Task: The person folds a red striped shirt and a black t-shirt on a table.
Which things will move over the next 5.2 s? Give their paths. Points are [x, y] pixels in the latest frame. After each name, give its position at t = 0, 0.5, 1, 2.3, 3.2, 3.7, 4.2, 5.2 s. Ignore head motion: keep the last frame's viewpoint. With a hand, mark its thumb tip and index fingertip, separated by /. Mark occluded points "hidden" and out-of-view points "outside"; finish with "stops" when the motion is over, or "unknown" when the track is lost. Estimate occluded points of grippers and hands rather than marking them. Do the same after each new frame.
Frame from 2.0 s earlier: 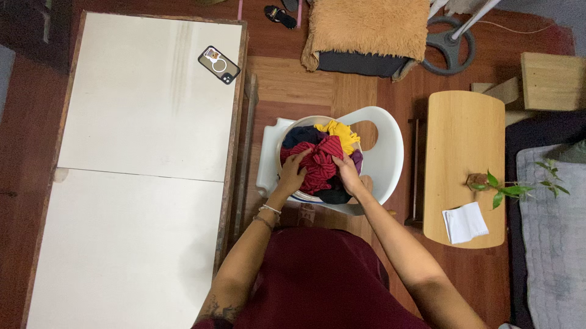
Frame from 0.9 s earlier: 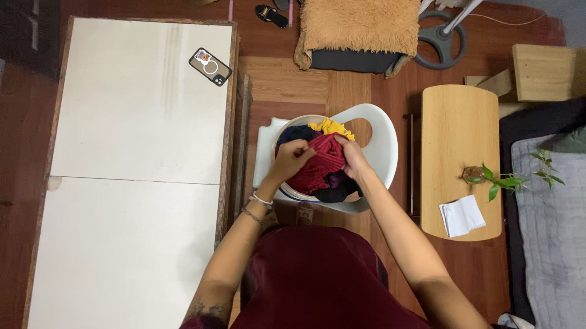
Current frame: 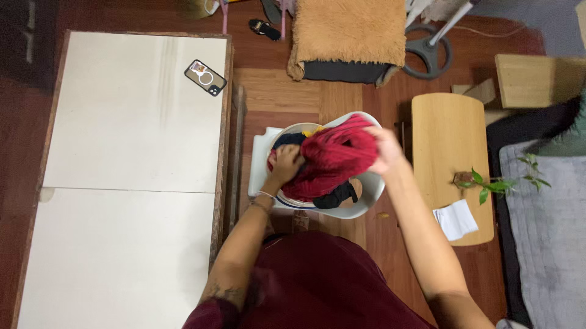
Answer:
red striped shirt: [331, 160] [258, 183] [134, 257] outside [81, 266] [76, 220] [24, 99] [111, 222]
left hand: [304, 159]/[300, 148] [258, 167]/[261, 155] [11, 323]/[4, 301] outside outside outside outside [141, 313]/[141, 307]
right hand: [365, 127]/[351, 126] [308, 163]/[297, 109] [58, 290]/[48, 284] outside [97, 216]/[100, 208] [96, 130]/[66, 137] outside [161, 170]/[153, 158]

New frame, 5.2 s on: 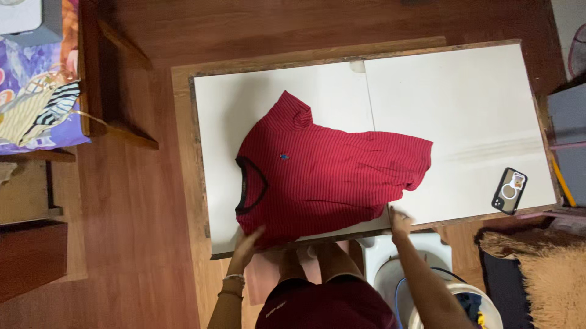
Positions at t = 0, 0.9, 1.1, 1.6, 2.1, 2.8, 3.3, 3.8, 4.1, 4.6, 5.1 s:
red striped shirt: [325, 174] [326, 177] [316, 190] [319, 232] [320, 192] [314, 178] [315, 169] [313, 169] [315, 170] [312, 182] [314, 184]
left hand: [258, 226]/[255, 218] [256, 211]/[257, 201] [236, 220]/[237, 207] [205, 258]/[205, 244] [224, 169]/[228, 164] [251, 228]/[238, 214] [213, 204]/[214, 207] [249, 216]/[230, 209] [239, 212]/[232, 207] [243, 234]/[232, 232] [250, 252]/[245, 250]
right hand: [392, 207]/[398, 197] [428, 191]/[412, 180] [436, 194]/[423, 186] [496, 210]/[508, 219] [410, 138]/[403, 138] [390, 206]/[407, 199] [435, 181]/[438, 177] [414, 190]/[417, 189] [425, 193]/[429, 188] [403, 216]/[417, 206] [408, 223]/[416, 223]

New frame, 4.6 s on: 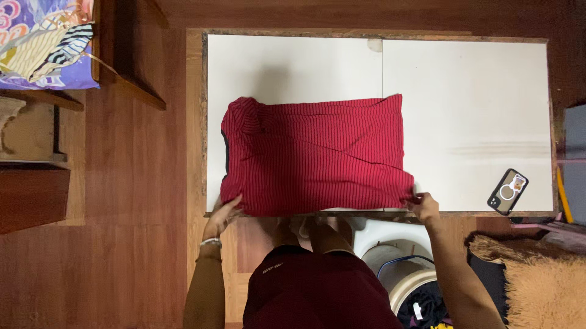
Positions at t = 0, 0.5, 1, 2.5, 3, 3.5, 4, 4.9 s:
red striped shirt: [314, 157] [316, 161] [319, 161] [321, 143] [320, 137] [318, 142] [314, 148] [316, 152]
left hand: [241, 197]/[230, 196] [246, 215]/[241, 215] [239, 198]/[219, 193] [216, 77]/[219, 79] [236, 94]/[232, 78] [252, 207]/[239, 207] [228, 200]/[226, 199] [222, 212]/[226, 226]
right hand: [401, 199]/[416, 191] [404, 207]/[412, 208] [406, 188]/[418, 183] [423, 92]/[418, 90] [407, 94]/[415, 87] [403, 180]/[407, 182] [408, 191]/[417, 185] [415, 203]/[415, 202]

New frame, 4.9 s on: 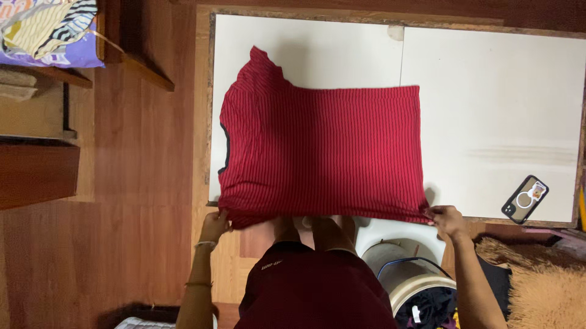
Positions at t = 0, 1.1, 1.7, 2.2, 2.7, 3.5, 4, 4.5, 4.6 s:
red striped shirt: [320, 151] [321, 131] [328, 131] [322, 134] [324, 131] [324, 122] [325, 127] [330, 114] [332, 104]
left hand: [223, 207]/[226, 221] [234, 177]/[231, 172] [228, 162]/[220, 160] [248, 155]/[250, 132] [244, 142]/[249, 121] [240, 123]/[230, 115] [221, 159]/[219, 159] [200, 108]/[198, 110] [196, 88]/[191, 91]
right hand: [421, 210]/[421, 209] [411, 170]/[424, 166] [424, 165]/[431, 161] [411, 151]/[419, 150] [425, 147]/[423, 148] [418, 139]/[430, 138] [428, 161]/[427, 160] [473, 132]/[474, 128] [489, 115]/[491, 111]

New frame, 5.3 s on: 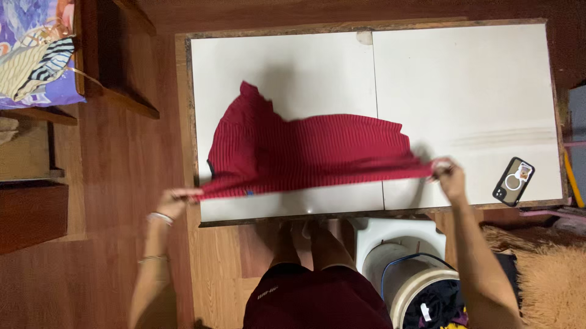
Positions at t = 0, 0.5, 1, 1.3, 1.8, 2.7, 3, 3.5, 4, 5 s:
red striped shirt: [307, 155] [307, 168] [308, 166] [308, 161] [311, 169] [314, 163] [310, 161] [308, 171] stops
left hand: [195, 197]/[201, 191] [222, 212]/[209, 192] [232, 179]/[232, 165] [238, 165]/[227, 159] [278, 207]/[272, 187] [256, 114]/[233, 91] [249, 103]/[243, 98] [238, 182]/[243, 168] [234, 191]/[239, 182] [230, 152]/[228, 149]
right hand: [433, 166]/[430, 162] [412, 190]/[421, 183] [377, 178]/[378, 163] [373, 167]/[379, 157] [339, 204]/[341, 185] [397, 129]/[403, 133] [406, 111]/[411, 108] [410, 149]/[414, 144] [340, 161]/[338, 152] [274, 157]/[277, 154]

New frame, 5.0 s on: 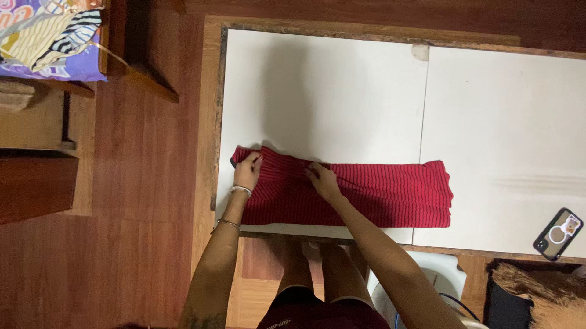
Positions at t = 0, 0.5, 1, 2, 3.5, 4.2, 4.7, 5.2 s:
left hand: [260, 159]/[258, 154] [252, 169]/[249, 163] [260, 199]/[251, 184] [271, 190]/[255, 178] [267, 188]/[268, 185] [262, 192]/[262, 180] [262, 208]/[268, 202] [284, 216]/[282, 203]
right hand: [307, 171]/[310, 167] [306, 174]/[313, 170] [293, 194]/[302, 186] [298, 189]/[300, 186] [308, 190]/[308, 184] [306, 195]/[307, 188] [311, 211]/[305, 200] [311, 197]/[313, 185]

